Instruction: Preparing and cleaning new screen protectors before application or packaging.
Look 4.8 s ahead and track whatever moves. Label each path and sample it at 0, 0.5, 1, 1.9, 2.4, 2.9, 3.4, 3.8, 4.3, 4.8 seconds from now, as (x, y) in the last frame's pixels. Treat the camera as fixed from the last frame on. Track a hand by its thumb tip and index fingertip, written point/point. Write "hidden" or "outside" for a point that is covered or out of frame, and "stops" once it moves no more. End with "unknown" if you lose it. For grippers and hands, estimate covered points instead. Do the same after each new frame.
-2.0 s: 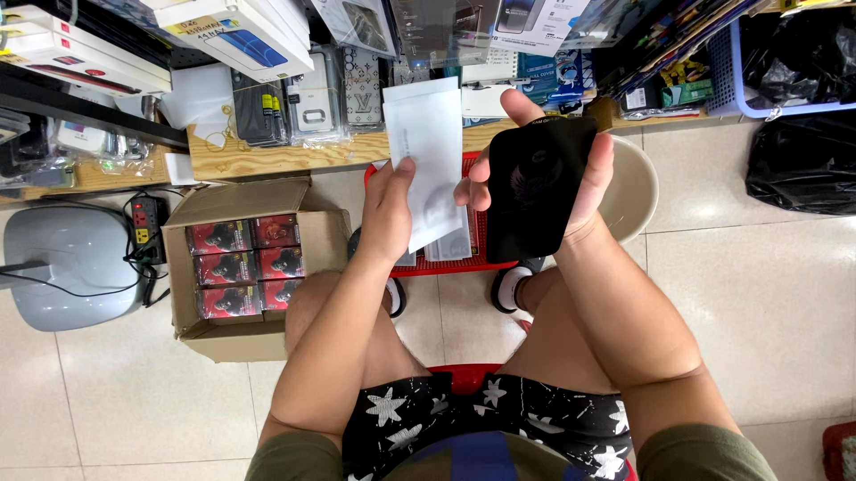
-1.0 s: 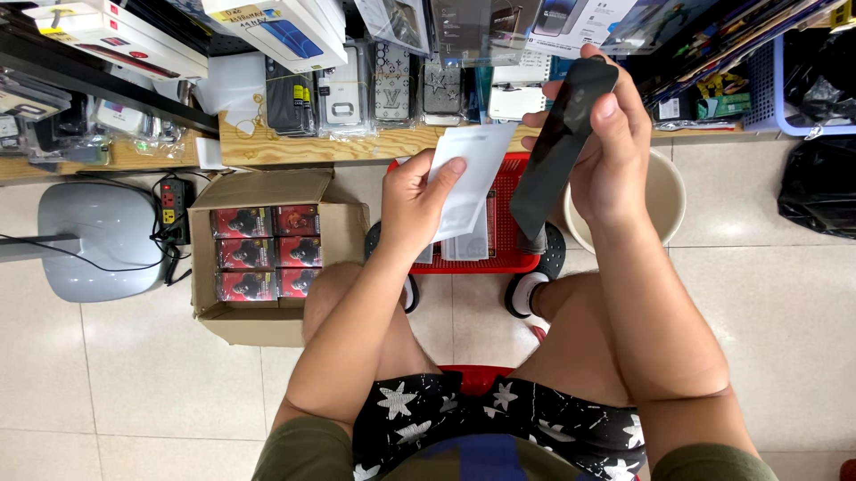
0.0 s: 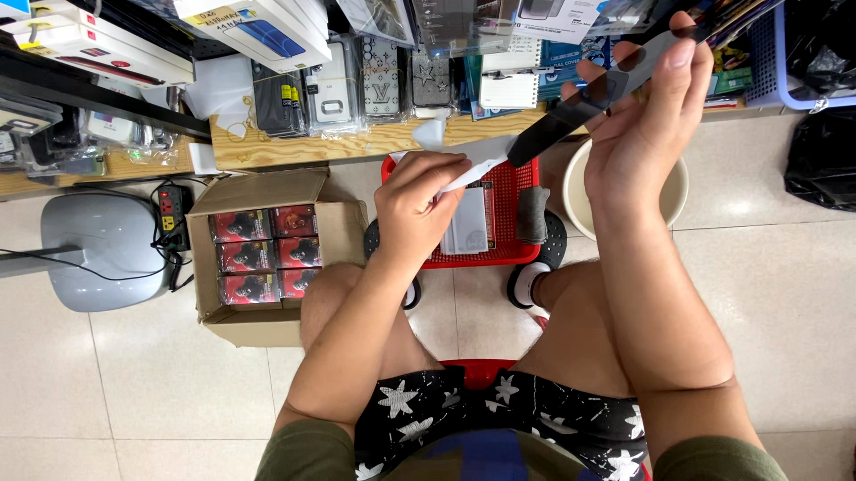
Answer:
black glass screen protector: (598, 94) (576, 107) (550, 115) hidden hidden hidden hidden hidden hidden hidden
white paper sleeve: (471, 163) (473, 166) (488, 169) (450, 176) (428, 157) (422, 230) stops
white paper sleeve: (467, 220) (467, 220) (467, 220) (467, 220) (467, 220) (467, 220) (467, 220) (465, 220) (437, 145) (381, 227)
small white cleaning cloth: (429, 134) (434, 135) (455, 144) (379, 127) (335, 117) (365, 142) (371, 138) (393, 150) hidden hidden
left hand: (463, 170)/(469, 165) (471, 171)/(476, 165) (489, 182)/(484, 154) (440, 154)/(427, 190) (319, 113)/(317, 101) (320, 121)/(329, 107) (333, 120)/(344, 109) (356, 116)/(370, 108) (361, 125)/(371, 127) (397, 170)/(388, 210)
right hand: (682, 54)/(669, 28) (640, 72)/(673, 34) (573, 72)/(624, 39) (485, 137)/(467, 116) (455, 156)/(454, 162) (434, 233)/(430, 235) (452, 227)/(475, 211) (472, 238)/(490, 225) (462, 149)/(461, 146) (434, 220)/(436, 224)

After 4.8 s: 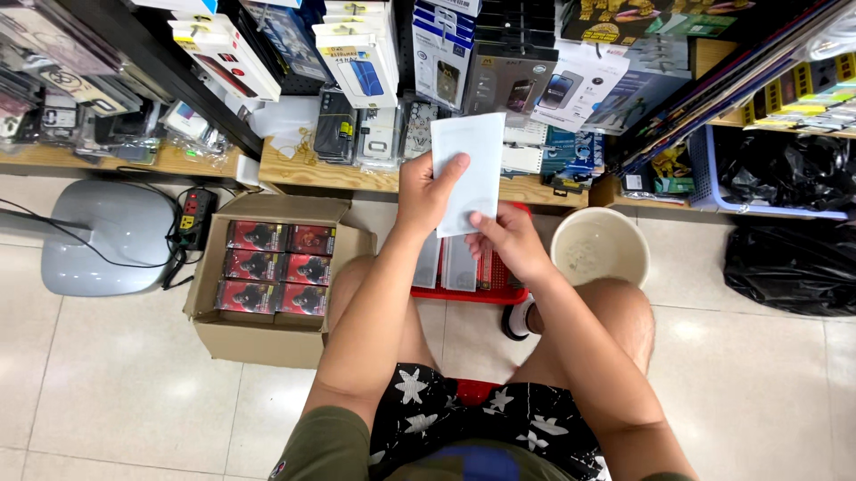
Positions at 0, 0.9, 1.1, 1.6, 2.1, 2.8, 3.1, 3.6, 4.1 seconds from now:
white paper sleeve: (468, 174) (477, 159) (494, 171) (485, 187) (473, 173) (490, 190) (505, 195) (522, 205) (530, 201)
black glass screen protector: hidden hidden (496, 120) (483, 129) (463, 115) (486, 137) (507, 151) (532, 175) (532, 171)
small white cleaning cloth: hidden hidden hidden hidden (497, 209) (515, 210) (535, 205) (529, 240) (536, 241)
left hand: (469, 156)/(452, 188) (475, 153)/(460, 178) (490, 167)/(473, 191) (455, 161)/(514, 163) (426, 150)/(497, 146) (447, 166)/(517, 170) (467, 177)/(527, 183) (485, 176)/(540, 205) (489, 171)/(546, 199)
right hand: (473, 215)/(471, 222) (482, 226)/(479, 224) (503, 206)/(500, 207) (487, 220)/(488, 223) (497, 212)/(497, 204) (525, 194)/(524, 193) (553, 161)/(540, 150) (534, 168)/(533, 173) (529, 166)/(537, 175)

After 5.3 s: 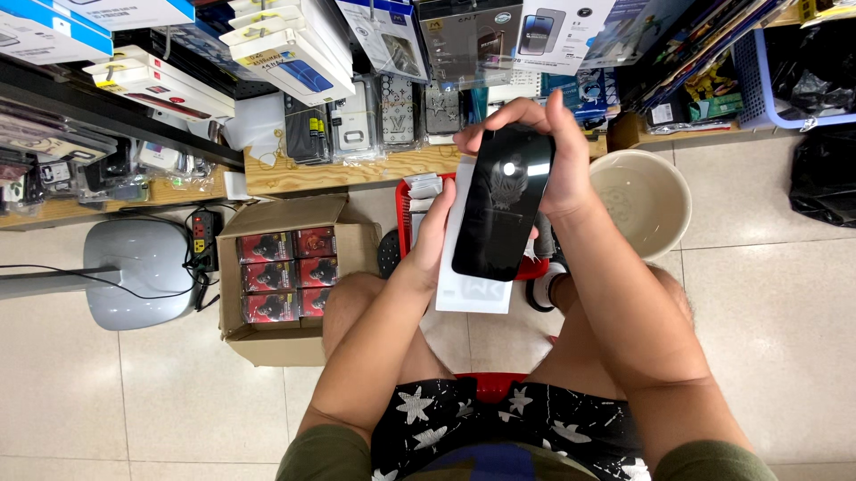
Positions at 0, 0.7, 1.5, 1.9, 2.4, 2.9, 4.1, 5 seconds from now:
white paper sleeve: (468, 278) (464, 292) (436, 269) (403, 253) (442, 264) (458, 282) (410, 249) (427, 279)
black glass screen protector: (503, 203) (471, 211) (428, 184) (384, 164) (422, 176) (463, 198) (376, 167) (443, 195)
small white cleaning cloth: (531, 246) hidden hidden hidden hidden hidden (441, 200) (481, 247)
left hand: (450, 178)/(521, 183) (445, 199)/(505, 183) (402, 182)/(430, 167) (356, 166)/(412, 136) (400, 175)/(428, 151) (440, 196)/(469, 181) (325, 158)/(403, 151) (396, 172)/(471, 179)
right hand: (553, 95)/(490, 131) (552, 154)/(495, 102) (462, 247)/(428, 185) (442, 293)/(408, 238) (472, 246)/(438, 166) (477, 206)/(453, 136) (452, 275)/(419, 220) (470, 234)/(444, 165)

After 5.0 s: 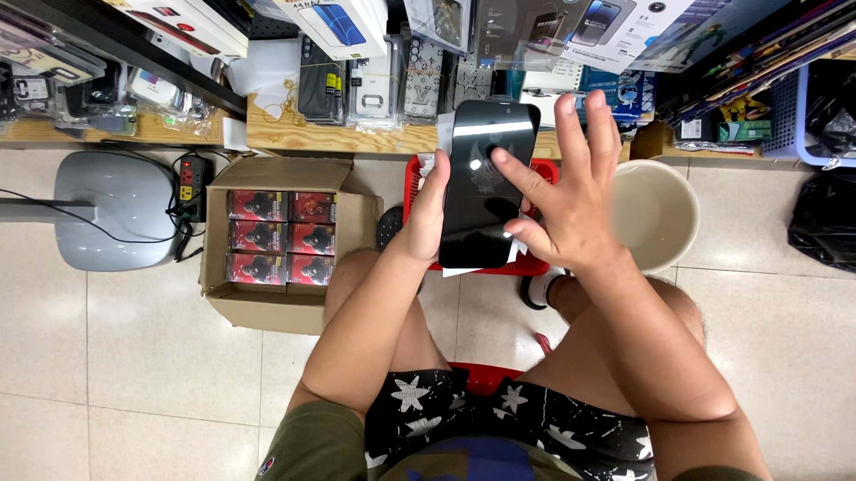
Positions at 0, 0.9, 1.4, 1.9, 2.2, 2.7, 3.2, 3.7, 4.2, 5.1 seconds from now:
white paper sleeve: (455, 271) (486, 159) (486, 160) (462, 274) (463, 279) (510, 246) (482, 199) (478, 196) (476, 182) (472, 160)
black glass screen protector: (486, 184) (512, 207) (512, 205) (488, 193) (486, 192) (475, 185) (449, 163) (439, 158) (432, 155) (493, 178)
small white cleaning cloth: (518, 246) hidden hidden (521, 243) (527, 241) (516, 210) (497, 199) (493, 187) hidden hidden
left hand: (440, 151)/(518, 171) (482, 178)/(540, 164) (485, 183)/(534, 155) (439, 163)/(489, 150) (443, 149)/(517, 151) (446, 141)/(501, 159) (425, 128)/(465, 140) (404, 129)/(458, 121) (385, 132)/(445, 117) (489, 168)/(526, 140)
right hand: (513, 232)/(495, 153) (532, 225)/(524, 140) (523, 220)/(527, 136) (543, 199)/(550, 113) (540, 204)/(542, 116) (534, 220)/(519, 133) (500, 314)/(476, 227) (491, 299)/(471, 221) (449, 282)/(436, 223) (528, 279)/(482, 204)

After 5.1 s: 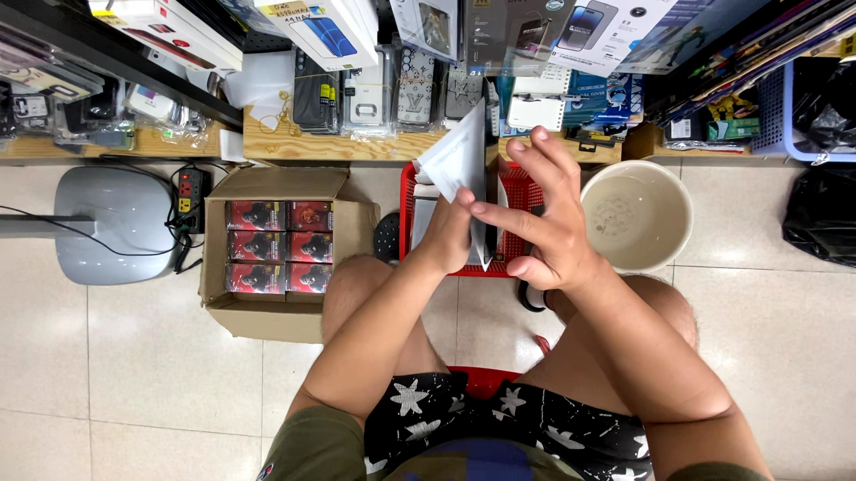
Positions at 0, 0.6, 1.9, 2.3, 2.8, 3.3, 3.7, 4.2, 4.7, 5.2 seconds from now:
white paper sleeve: (460, 167) (482, 178) (448, 210) (460, 213) (489, 212) (485, 242) (493, 229) (493, 241) (471, 259) (430, 144)
black glass screen protector: (481, 184) (498, 189) (413, 140) (420, 141) (451, 144) (479, 171) (463, 164) (473, 174) (477, 171) (472, 175)
small white cleaning cloth: hidden (505, 244) (484, 190) (509, 171) (544, 138) (539, 172) (525, 174) (547, 146) (484, 172) (483, 157)
left hand: (476, 174)/(513, 146) (498, 216)/(530, 163) (363, 150)/(450, 127) (375, 149)/(444, 119) (421, 164)/(472, 118) (456, 150)/(506, 151) (437, 139)/(493, 140) (453, 145)/(499, 157) (440, 143)/(493, 146) (437, 150)/(491, 141)
right hand: (517, 282)/(471, 210) (537, 275)/(482, 207) (481, 211)/(476, 184) (541, 144)/(534, 151) (563, 125)/(565, 139) (526, 121)/(534, 167) (530, 151)/(544, 175) (589, 111)/(574, 133) (464, 225)/(481, 197) (459, 229)/(466, 153)

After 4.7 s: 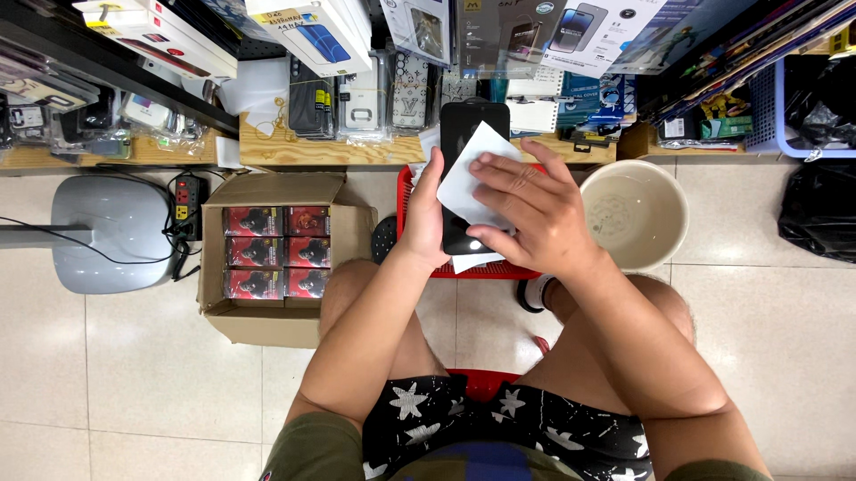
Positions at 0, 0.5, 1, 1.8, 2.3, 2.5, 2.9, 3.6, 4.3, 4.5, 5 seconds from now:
white paper sleeve: (468, 262) (424, 148) (437, 166) (440, 173) (437, 168) (433, 165) (423, 159) (432, 145) hidden hidden hidden
black glass screen protector: (472, 174) (467, 179) (473, 202) (481, 205) (476, 205) (474, 205) (464, 204) (466, 192) (447, 179) (435, 169) (456, 182)
small white cleaning cloth: (479, 175) (477, 160) (487, 146) (492, 156) (486, 158) (469, 165) (472, 154) (461, 179) (447, 203) (423, 231) (448, 188)
left hand: (434, 147)/(488, 149) (432, 154)/(485, 144) (449, 181)/(491, 151) (439, 196)/(492, 148) (430, 186)/(472, 142) (418, 180)/(472, 144) (410, 178)/(460, 141) (411, 160)/(468, 142) (409, 145)/(464, 166) (391, 138)/(470, 155) (411, 149)/(475, 151)
right hand: (459, 228)/(476, 200) (455, 232)/(461, 157) (471, 224)/(486, 139) (486, 220)/(493, 136) (477, 226)/(483, 140) (458, 249)/(462, 162) (462, 234)/(466, 151) (449, 250)/(440, 173) (443, 270)/(425, 201) (431, 304)/(408, 239) (448, 259)/(433, 188)

